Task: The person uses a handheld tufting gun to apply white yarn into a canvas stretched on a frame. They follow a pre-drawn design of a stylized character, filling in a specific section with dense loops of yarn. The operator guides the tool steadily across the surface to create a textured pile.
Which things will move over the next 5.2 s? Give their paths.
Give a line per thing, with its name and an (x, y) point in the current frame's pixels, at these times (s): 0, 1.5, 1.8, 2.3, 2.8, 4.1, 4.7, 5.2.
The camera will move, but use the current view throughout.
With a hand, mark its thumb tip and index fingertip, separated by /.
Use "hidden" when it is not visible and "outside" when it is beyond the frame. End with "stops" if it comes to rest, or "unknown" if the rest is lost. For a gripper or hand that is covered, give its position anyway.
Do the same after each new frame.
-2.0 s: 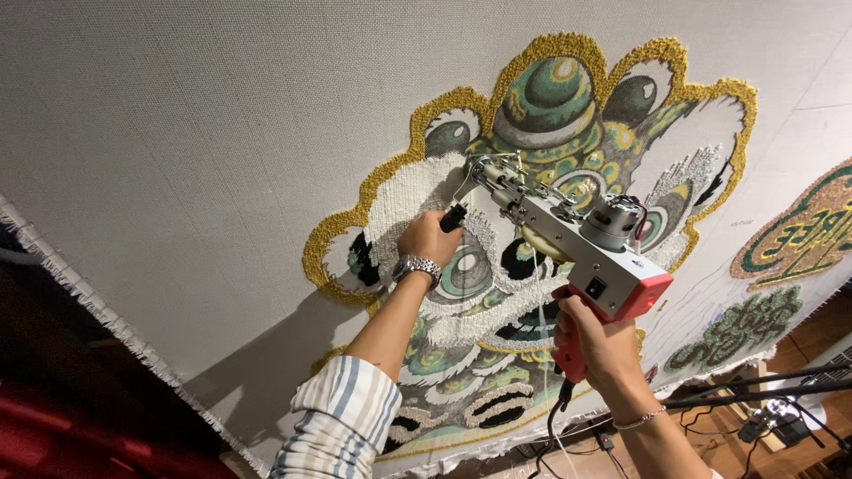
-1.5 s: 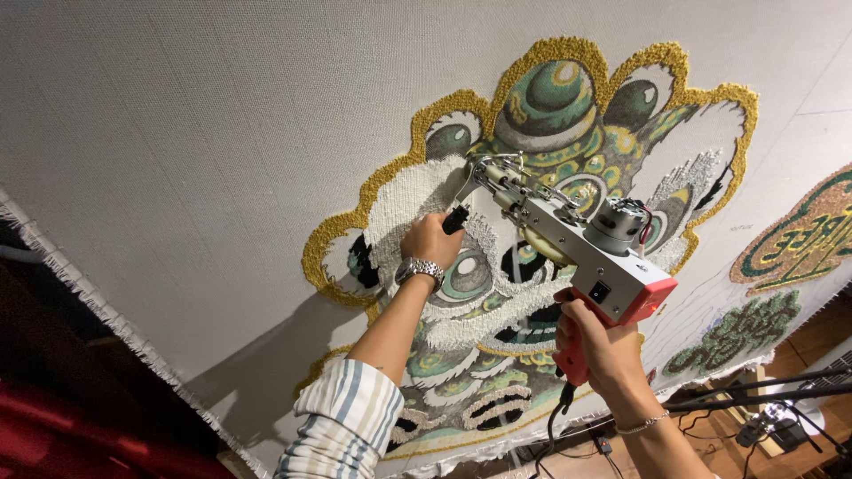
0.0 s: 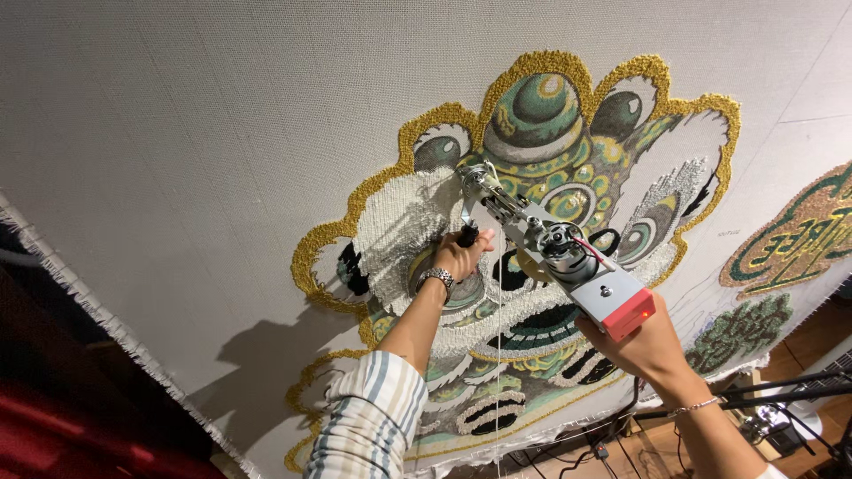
silver and red tufting gun: (559, 255) (576, 265) (613, 272) (644, 295) (661, 333) (473, 385) (476, 389) (483, 401)
left hand: (481, 251)/(472, 238) (487, 241)/(483, 249) (522, 261)/(524, 252) (545, 277)/(542, 269) (555, 305)/(551, 300) (402, 406)/(407, 437) (403, 413)/(409, 443) (407, 423)/(403, 422)
right hand: (579, 322)/(586, 299) (572, 322)/(563, 300) (620, 338)/(597, 314) (656, 370)/(624, 341) (674, 407)/(647, 382) (487, 242)/(484, 190) (488, 241)/(484, 179) (484, 240)/(479, 176)

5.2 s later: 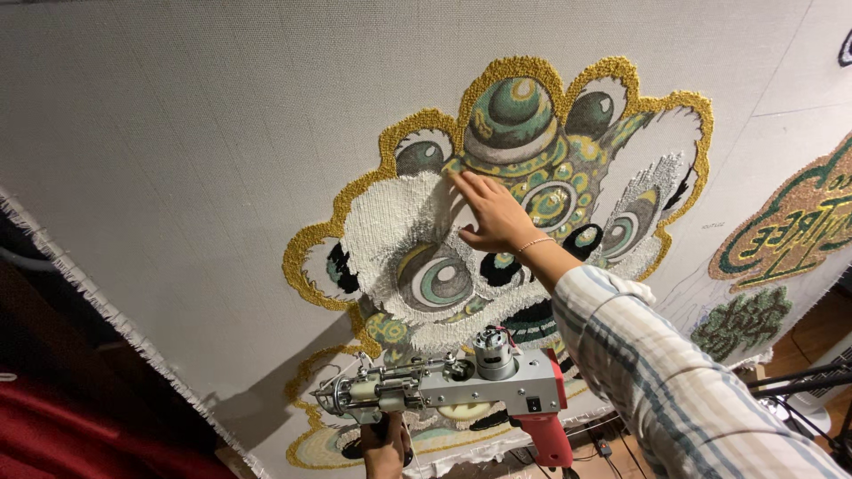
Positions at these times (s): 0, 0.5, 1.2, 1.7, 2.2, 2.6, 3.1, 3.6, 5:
silver and red tufting gun: (469, 387) (473, 386) (511, 362) (582, 419) (543, 463) outside outside outside (619, 341)
left hand: (396, 409)/(393, 408) (400, 406)/(391, 400) (425, 389)/(428, 394) (470, 424)/(467, 435) (436, 470)/(430, 473) outside outside (435, 470)/(430, 471) (516, 334)/(513, 330)
right hand: (459, 231)/(452, 171) (470, 236)/(458, 175) (600, 386)/(561, 395) (636, 467)/(616, 472) outside outside outside outside (633, 392)/(625, 399)

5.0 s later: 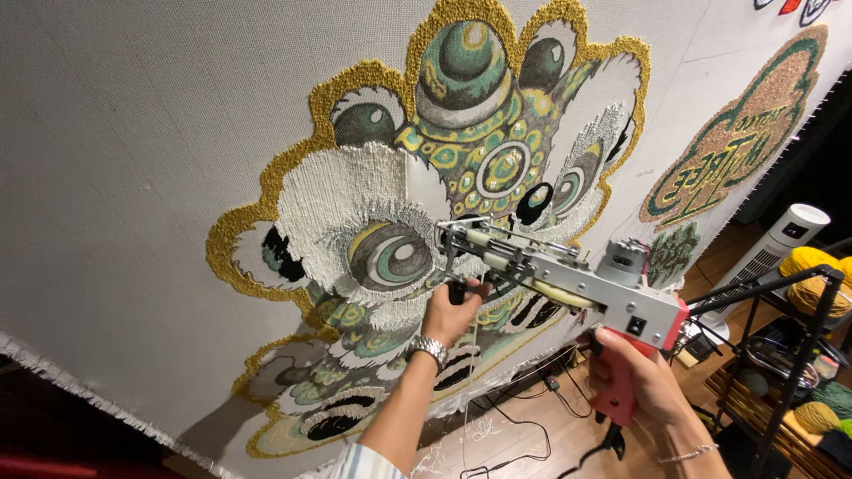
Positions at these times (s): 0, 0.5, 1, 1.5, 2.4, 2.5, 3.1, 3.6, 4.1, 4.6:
silver and red tufting gun: (583, 286) (549, 269) (537, 262) (523, 252) (490, 256) (491, 255) (483, 257) (480, 247) (485, 241) (486, 237)
left hand: (479, 296)/(476, 292) (462, 269)/(454, 276) (453, 264)/(444, 272) (447, 259)/(438, 265) (382, 251)/(371, 240) (382, 250)/(370, 237) (386, 247)/(376, 238) (383, 234)/(378, 232) (380, 220)/(377, 223) (381, 220)/(377, 217)
right hand: (604, 335)/(596, 343) (563, 312)/(548, 321) (549, 302)/(536, 314) (533, 295)/(524, 309) (477, 293)/(480, 309) (477, 294)/(480, 311) (474, 305)/(475, 301) (474, 293)/(478, 295) (474, 282)/(480, 296) (474, 276)/(480, 291)

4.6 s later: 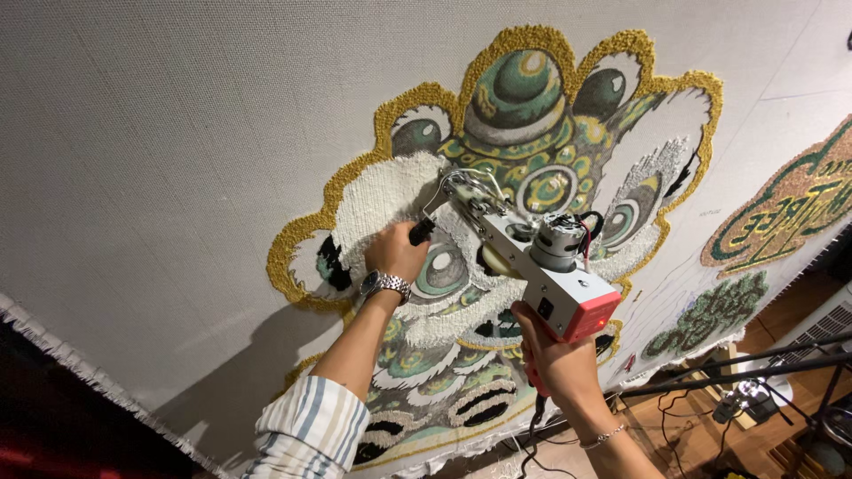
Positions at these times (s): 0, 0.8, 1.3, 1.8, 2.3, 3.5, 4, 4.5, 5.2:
silver and red tufting gun: (531, 269) (535, 256) (535, 257) (590, 258) (650, 299) (580, 310) (577, 305) (588, 311) (586, 305)
left hand: (424, 239)/(420, 235) (428, 227)/(421, 220) (429, 228)/(423, 224) (513, 242)/(512, 238) (532, 268)/(531, 272) (499, 300)/(500, 294) (497, 294)/(490, 280) (503, 302)/(493, 312) (492, 309)/(484, 313)
right hand: (518, 309)/(522, 325) (519, 298)/(527, 314) (520, 303)/(526, 315) (592, 314)/(591, 316) (668, 371)/(648, 363) (584, 366)/(567, 364) (578, 358)/(558, 361) (597, 363)/(588, 365) (593, 355)/(567, 360)

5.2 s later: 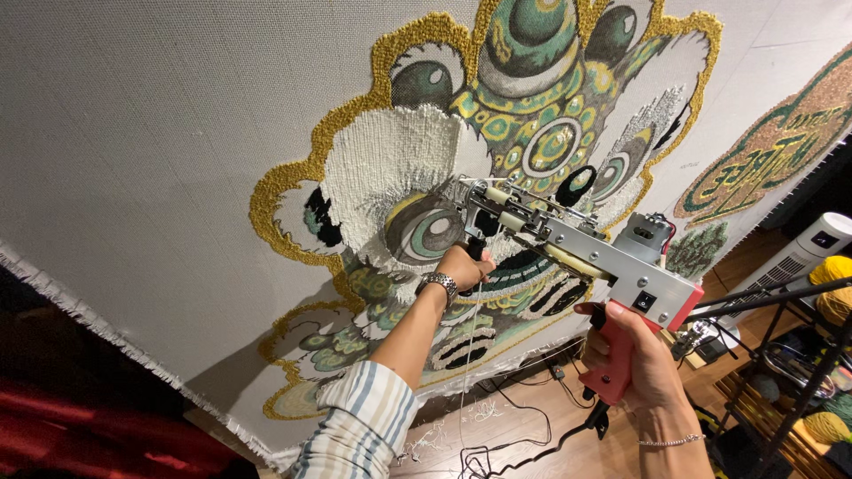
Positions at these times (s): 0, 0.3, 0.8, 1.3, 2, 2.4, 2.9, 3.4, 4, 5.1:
silver and red tufting gun: (596, 255) (594, 253) (578, 241) (535, 235) (541, 232) (542, 228) (536, 228) (543, 224) (544, 215) (554, 202)
left hand: (493, 262)/(485, 267) (495, 261)/(483, 266) (494, 249)/(483, 253) (441, 225)/(431, 241) (438, 220)/(431, 229) (441, 215)/(433, 222) (440, 209)/(433, 220) (443, 200)/(434, 213) (442, 193)/(433, 210) (447, 180)/(439, 197)
right hand: (613, 305)/(582, 311) (612, 304)/(577, 309) (588, 288)/(572, 297) (533, 281)/(528, 293) (536, 278)/(533, 287) (539, 277)/(535, 289) (532, 278)/(532, 285) (537, 270)/(543, 289) (534, 265)/(538, 278) (546, 254)/(544, 259)

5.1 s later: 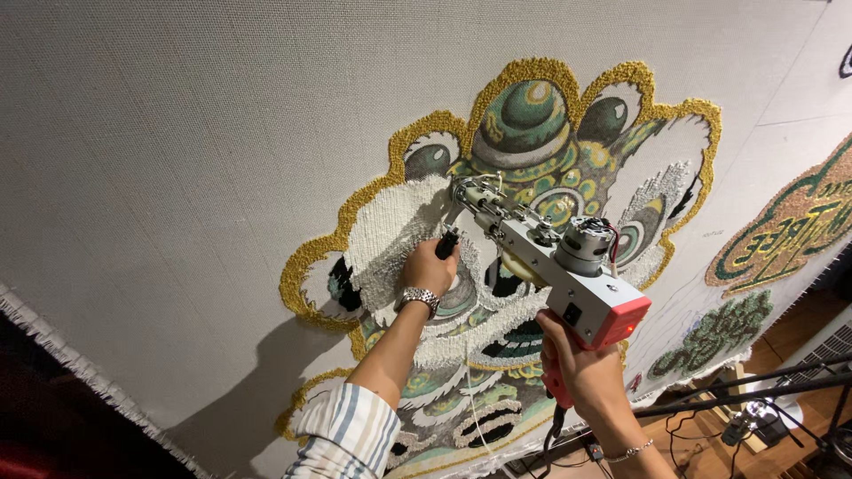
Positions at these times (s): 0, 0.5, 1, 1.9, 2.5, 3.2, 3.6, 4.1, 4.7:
silver and red tufting gun: (554, 270) (571, 271) (662, 304) (611, 325) (591, 313) (559, 302) (556, 303) (549, 302) (547, 298)
left hand: (457, 247)/(450, 262) (499, 255)/(488, 241) (542, 285)/(539, 293) (515, 323)/(514, 330) (503, 320)/(499, 326) (486, 302)/(479, 311) (485, 308)/(474, 310) (483, 291)/(472, 301) (472, 273)/(471, 292)
right hand: (543, 319)/(542, 324) (565, 323)/(567, 337) (687, 374)/(668, 367) (627, 386)/(602, 383) (604, 365)/(590, 367) (558, 350)/(549, 352) (554, 347)/(544, 345) (548, 349)/(540, 352) (542, 343)/(540, 352)

